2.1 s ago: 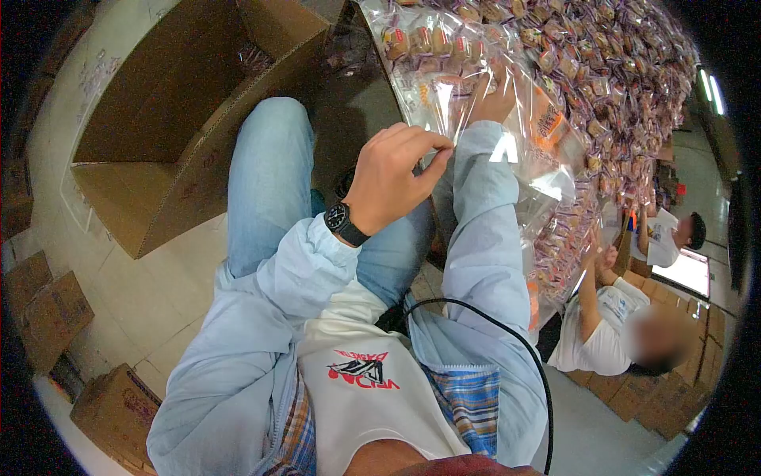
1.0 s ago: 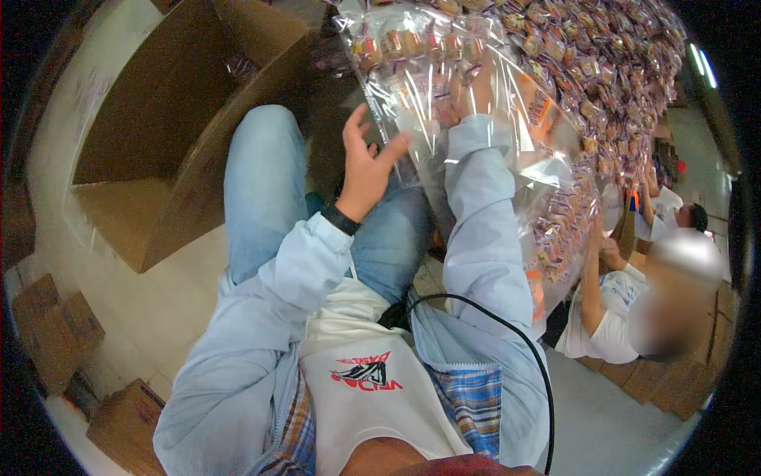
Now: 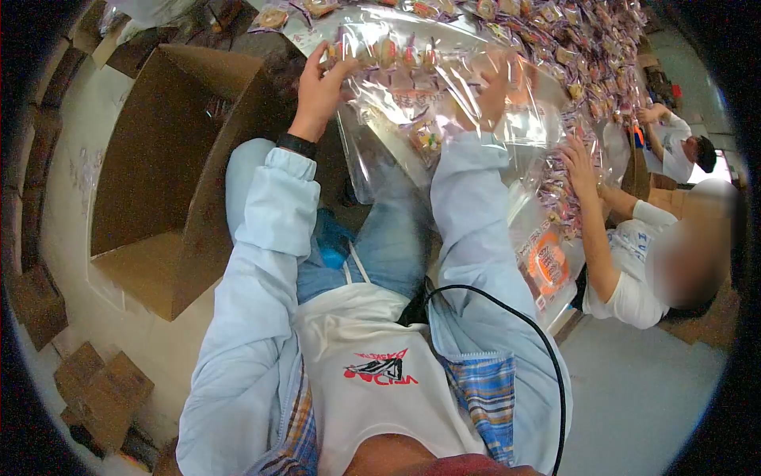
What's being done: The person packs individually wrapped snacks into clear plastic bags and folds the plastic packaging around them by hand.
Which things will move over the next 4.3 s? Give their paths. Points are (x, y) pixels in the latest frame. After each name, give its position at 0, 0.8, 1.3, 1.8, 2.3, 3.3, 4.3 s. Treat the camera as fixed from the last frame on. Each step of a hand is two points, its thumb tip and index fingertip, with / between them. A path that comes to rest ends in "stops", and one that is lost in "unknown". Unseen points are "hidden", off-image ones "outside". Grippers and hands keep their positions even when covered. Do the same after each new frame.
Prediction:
clear plastic bag with orange logo: (410, 107) (417, 103) (417, 95) stops
row of purple-wrapped snacks: (398, 55) (415, 52) (411, 50) (400, 50) (406, 51) (406, 51) (398, 47)
left hand: (354, 61)/(326, 43) (362, 53)/(341, 38) (367, 138)/(364, 124) (357, 134)/(355, 129) (346, 130)/(344, 121) (350, 134)/(347, 129) (354, 137)/(350, 130)
right hand: (462, 80)/(501, 56) (451, 83)/(465, 64) (452, 72)/(461, 53) (437, 65)/(450, 55) (456, 70)/(468, 59) (434, 70)/(451, 47) (418, 75)/(417, 55)

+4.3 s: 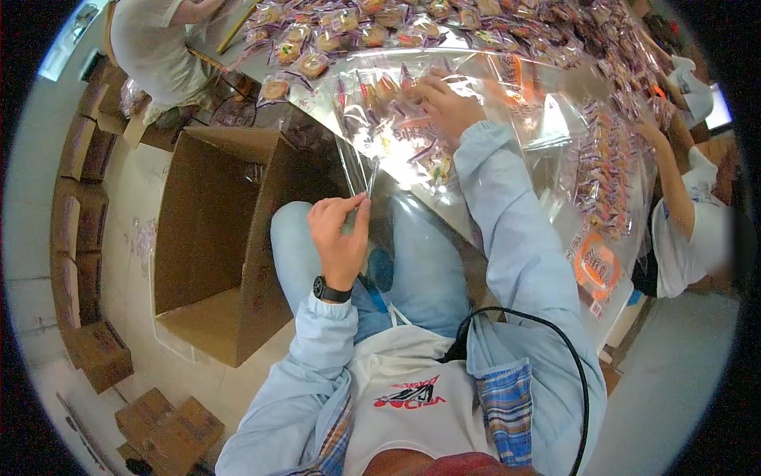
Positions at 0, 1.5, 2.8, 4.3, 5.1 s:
clear plastic bag with orange logo: (419, 137) (415, 133) (409, 134) stops
row of purple-wrapped snacks: (392, 92) (390, 87) (383, 89) (381, 93) (368, 95)
purple-wrapped snack cake: (436, 167) (436, 167) (436, 167) (436, 167) (465, 125)
right hand: (421, 114)/(413, 93) (439, 94)/(440, 71) (441, 81)/(449, 69) (421, 104)/(446, 66) (459, 120)/(470, 108)

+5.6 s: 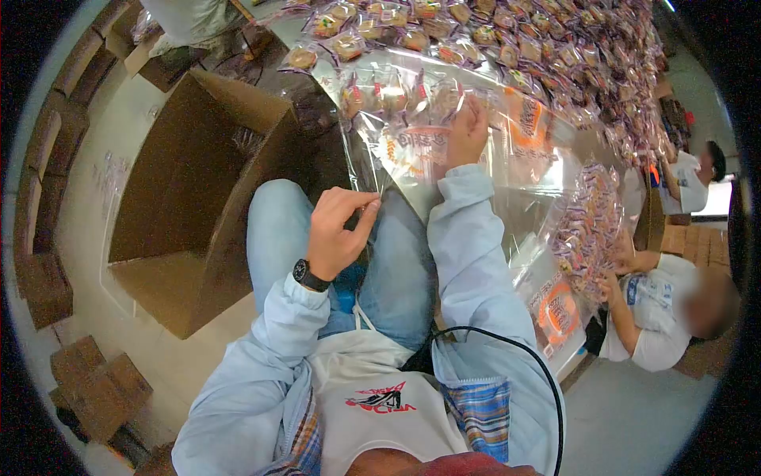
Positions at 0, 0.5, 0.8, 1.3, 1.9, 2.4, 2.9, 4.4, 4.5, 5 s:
right hand: (454, 107)/(466, 94) (448, 116)/(475, 97) (462, 110)/(476, 96) (474, 106)/(496, 108) (470, 110)/(483, 97) (473, 105)/(488, 97) (417, 145)/(427, 117) (354, 114)/(354, 78) (358, 115)/(367, 71) (382, 116)/(394, 70)

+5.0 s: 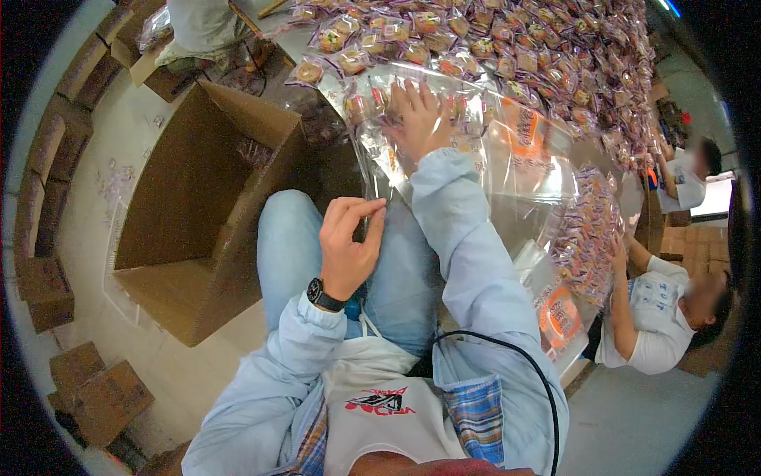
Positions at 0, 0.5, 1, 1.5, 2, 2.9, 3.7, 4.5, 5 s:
purple-wrapped snack cake: (308, 73) (308, 73) (308, 73) (309, 71) (322, 46) (344, 59) (499, 290) (486, 249) (491, 235)
purple-wrapped snack cake: (352, 61) (352, 61) (352, 61) (352, 61) (352, 61) (350, 64) (420, 320) (430, 290) (417, 270)
left hand: (379, 213)/(378, 203) (377, 222)/(376, 211) (334, 241)/(325, 220) (338, 87)/(310, 57) (361, 62)/(341, 31) (344, 78)/(340, 57) (424, 330)/(449, 291) (438, 267)/(448, 257) (426, 231)/(439, 244)
right hand: (386, 131)/(398, 86) (419, 124)/(433, 88) (462, 182)/(480, 155) (488, 260)/(491, 252) (481, 249)/(482, 242) (564, 289)/(568, 277) (493, 300)/(512, 275) (480, 256)/(497, 231) (479, 240)/(485, 234)

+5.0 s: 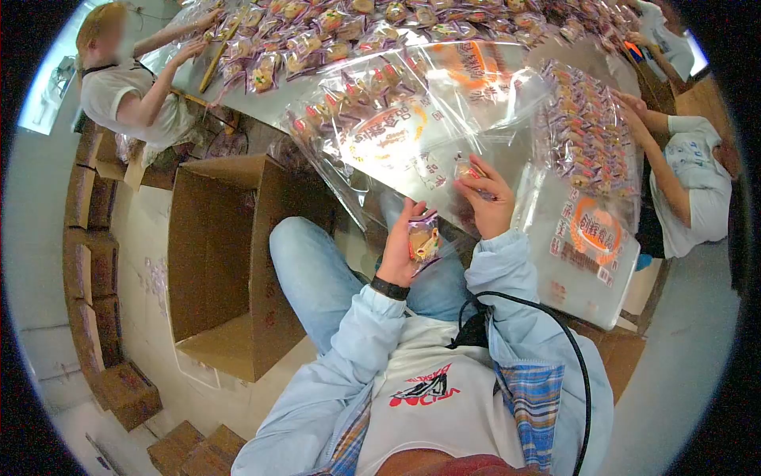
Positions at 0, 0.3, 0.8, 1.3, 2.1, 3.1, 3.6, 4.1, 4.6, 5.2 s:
purple-wrapped snack cake: (470, 175) (468, 184) (467, 198) (468, 192) (435, 150) (403, 75) (413, 67) (418, 69) hidden hidden
purple-wrapped snack cake: (423, 239) (419, 218) (419, 231) (412, 222) (396, 213) (406, 205) (407, 209) (422, 220) (421, 221) (413, 223)
left hand: (403, 200)/(427, 206) (390, 182)/(416, 173) (403, 204)/(414, 199) (381, 182)/(406, 185) (369, 173)/(388, 163) (372, 170)/(390, 152) (371, 175)/(389, 154) (393, 178)/(411, 163) (393, 178)/(416, 166) (388, 179)/(406, 167)
right hand: (457, 185)/(461, 176) (464, 182)/(467, 182) (467, 189)/(466, 193) (476, 183)/(472, 186) (418, 161)/(425, 142) (391, 73)/(399, 54) (408, 74)/(412, 53) (411, 75)/(406, 55) (399, 88)/(394, 58) (391, 81)/(390, 67)

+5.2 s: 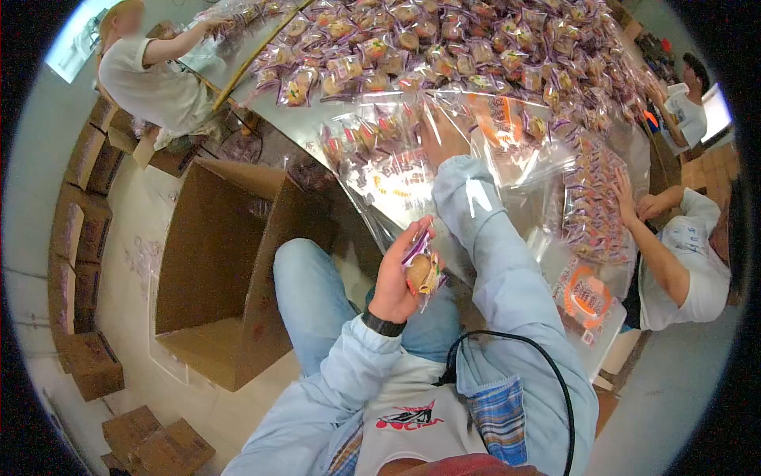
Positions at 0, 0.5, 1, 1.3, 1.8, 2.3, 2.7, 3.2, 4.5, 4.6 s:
purple-wrapped snack cake: (422, 270) (421, 272) (417, 272) (417, 271) (428, 249) (446, 188) (454, 140) (447, 125) (426, 118) (427, 120)
left hand: (411, 229)/(429, 219) (410, 231)/(429, 221) (400, 230)/(422, 220) (395, 230)/(421, 223) (399, 231)/(397, 218) (413, 223)/(414, 196) (458, 242)/(437, 205) (460, 225)/(435, 189) (450, 223)/(433, 193) (459, 225)/(434, 190)
right hand: (424, 125)/(426, 111) (413, 138)/(406, 115) (391, 150)/(382, 123) (391, 149)/(385, 122) (435, 259)/(427, 211) (443, 194)/(448, 166) (441, 137)/(457, 127) (430, 134)/(447, 113) (416, 119)/(417, 100) (415, 120)/(413, 101)

